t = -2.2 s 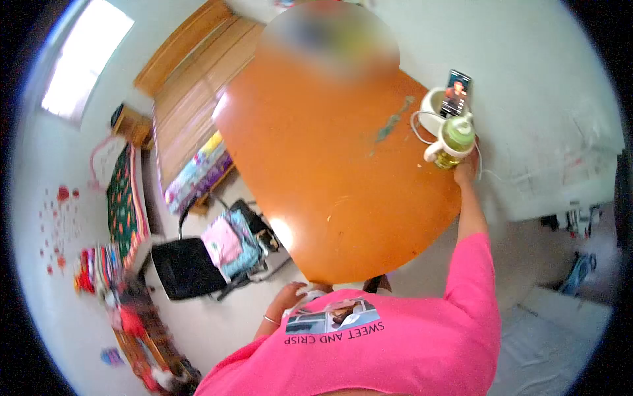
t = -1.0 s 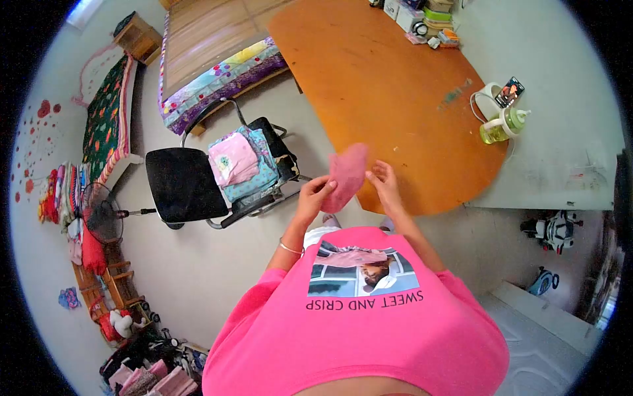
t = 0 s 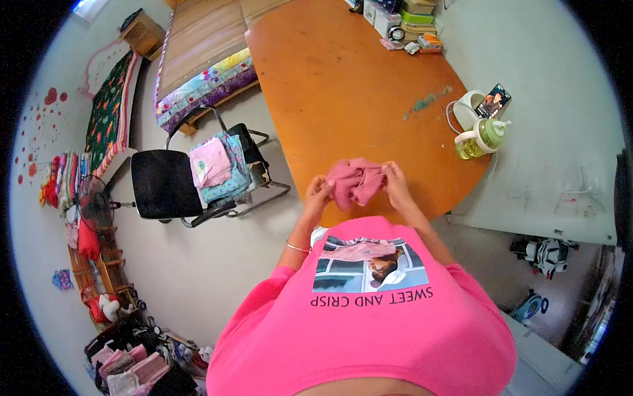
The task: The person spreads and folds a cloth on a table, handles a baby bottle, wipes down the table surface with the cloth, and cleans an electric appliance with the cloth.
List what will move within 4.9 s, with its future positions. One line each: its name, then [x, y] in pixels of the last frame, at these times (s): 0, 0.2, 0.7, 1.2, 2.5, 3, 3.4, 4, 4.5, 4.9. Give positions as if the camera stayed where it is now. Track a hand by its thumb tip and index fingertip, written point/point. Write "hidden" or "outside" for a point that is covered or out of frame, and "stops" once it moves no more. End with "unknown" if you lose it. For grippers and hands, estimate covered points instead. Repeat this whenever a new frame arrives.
pink cloth: [355, 181] [359, 179] [394, 170] [390, 164] [384, 197] [400, 166] [374, 109] [337, 65] [328, 41] [321, 26]
left hand: [331, 182]/[331, 183] [314, 171]/[309, 170] [368, 174]/[380, 186] [362, 158]/[389, 160] [374, 226]/[382, 209] [403, 193]/[407, 170] [380, 129]/[372, 103] [341, 83]/[338, 64] unknown
right hand: [382, 166]/[379, 168] [391, 163]/[387, 163] [404, 153]/[401, 158] [411, 142]/[399, 143] [396, 222]/[398, 197] [407, 168]/[423, 149] [382, 108]/[390, 91] unknown

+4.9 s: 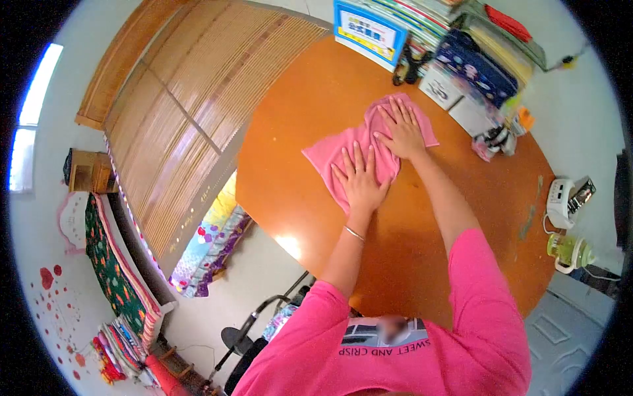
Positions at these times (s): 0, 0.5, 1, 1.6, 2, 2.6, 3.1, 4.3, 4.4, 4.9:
pink cloth: [371, 148] [286, 107] [270, 177] [410, 311] [423, 331] [334, 221] [296, 108] [432, 192] [454, 204] [508, 184]
left hand: [390, 173]/[370, 146] [288, 122]/[273, 107] [278, 202]/[256, 190] [407, 325]/[396, 313] [418, 346]/[415, 333] [339, 235]/[318, 216] [299, 120]/[275, 106] [434, 216]/[424, 189] [453, 231]/[446, 203] [514, 208]/[510, 187]
right hand: [376, 133]/[381, 103] [288, 95]/[294, 71] [265, 186]/[259, 155] [409, 318]/[413, 298] [424, 339]/[432, 323] [341, 221]/[345, 189] [301, 102]/[299, 77] [441, 194]/[449, 165] [461, 208]/[471, 182] [511, 171]/[516, 154]

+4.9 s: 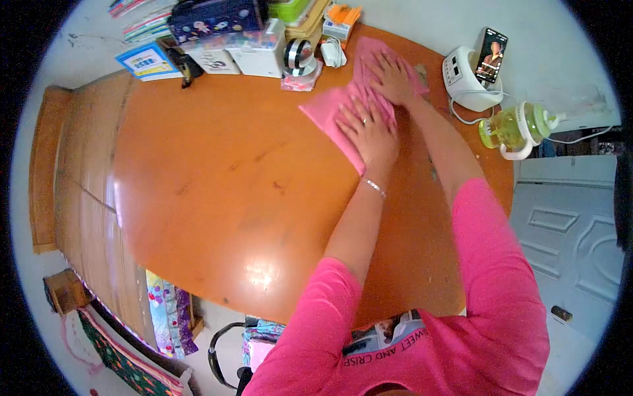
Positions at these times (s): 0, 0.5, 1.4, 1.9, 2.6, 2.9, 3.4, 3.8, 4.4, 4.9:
pink cloth: [368, 95] [392, 75] [469, 264] [422, 315] [286, 295] [183, 253] [135, 204] [141, 136] [161, 147] [202, 206]
left hand: [390, 118]/[368, 97] [403, 91]/[388, 67] [466, 284]/[468, 262] [422, 325]/[403, 316] [270, 302]/[243, 310] [172, 264]/[159, 276] [127, 210]/[119, 224] [139, 137]/[123, 139] [162, 149]/[141, 147] [209, 213]/[181, 207]
right hand: [368, 80]/[364, 57] [390, 57]/[398, 40] [476, 262]/[490, 243] [431, 319]/[438, 301] [295, 300]/[276, 274] [189, 260]/[170, 234] [133, 207]/[121, 185] [140, 130]/[135, 107] [162, 141]/[156, 113] [203, 202]/[191, 173]

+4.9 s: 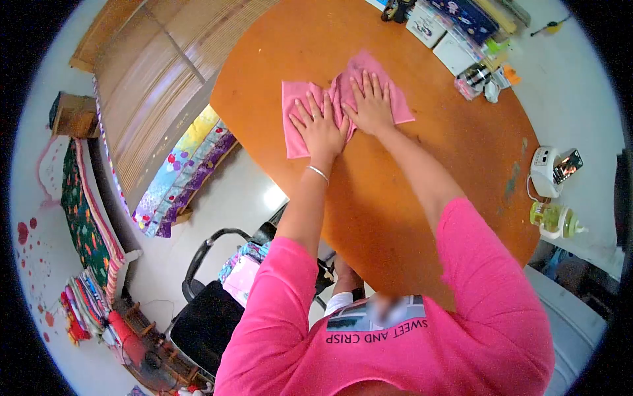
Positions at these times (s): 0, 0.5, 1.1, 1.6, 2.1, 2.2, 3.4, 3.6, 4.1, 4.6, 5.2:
pink cloth: [343, 106] [418, 285] [420, 304] [378, 234] [287, 117] [282, 106] [427, 141] [449, 211] [466, 301] [478, 351] [478, 351]
green baby bottle with white handle and straw: [554, 219] [554, 219] [554, 219] [554, 219] [554, 219] [554, 219] [554, 219] [554, 219] [558, 220] [494, 303] [478, 360]
left hand: [348, 115]/[325, 92] [405, 259]/[382, 244] [404, 283]/[384, 276] [359, 222]/[330, 216] [283, 124]/[253, 121] [279, 114]/[250, 111] [406, 144]/[382, 120] [423, 202]/[404, 179] [436, 290]/[431, 275] [468, 307]/[467, 292] [458, 366]/[459, 364]

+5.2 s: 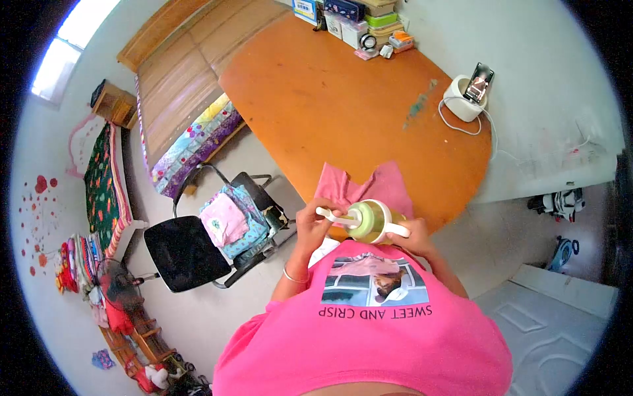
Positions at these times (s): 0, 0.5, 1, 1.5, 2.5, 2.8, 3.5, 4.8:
green baby bottle with white handle and straw: [374, 222] [382, 232] [378, 229] [379, 229] [409, 278] [409, 283] [399, 280] [398, 280]
left hand: [337, 210]/[336, 206] [331, 234]/[337, 231] [334, 225]/[329, 222] [332, 239]/[332, 232] [365, 281]/[360, 264] [366, 289]/[359, 272] [359, 289]/[352, 272] [358, 285]/[352, 269]
right hand: [387, 235]/[390, 233] [392, 246]/[399, 243] [386, 246]/[394, 245] [390, 247]/[395, 245] [449, 309]/[467, 286] [452, 314]/[468, 289] [447, 313]/[457, 286] [445, 309]/[459, 284]

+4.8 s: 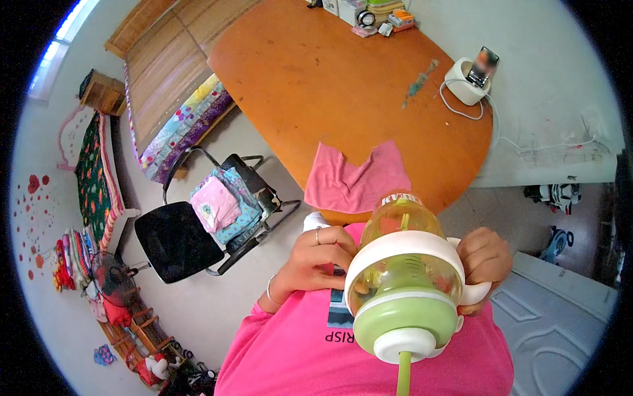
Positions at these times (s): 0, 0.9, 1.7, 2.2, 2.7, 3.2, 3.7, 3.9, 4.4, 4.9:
pink cloth: [356, 181] [346, 179] [351, 175] [360, 180] [358, 179] [350, 174] [343, 162] [340, 160] [344, 162] [340, 149]
green baby bottle with white handle and straw: [404, 277] [394, 144] [396, 119] [465, 153] [398, 116] [331, 65] [282, 42] [274, 26] [318, 42] [376, 116]
left hand: [361, 284]/[354, 267] [338, 205]/[337, 189] [324, 202]/[326, 189] [327, 195]/[325, 185] [324, 191]/[324, 182] [329, 187]/[334, 176] [316, 184]/[324, 162] [315, 181]/[324, 160] [317, 184]/[324, 161] [332, 131]/[333, 115]
right hand: [454, 311]/[468, 285] [378, 131]/[394, 128] [382, 103]/[396, 101] [466, 128]/[477, 134] [386, 98]/[401, 101] [316, 58]/[329, 56] [270, 35]/[281, 33] [263, 18]/[270, 18] [309, 33]/[320, 31] [398, 123]/[400, 128]

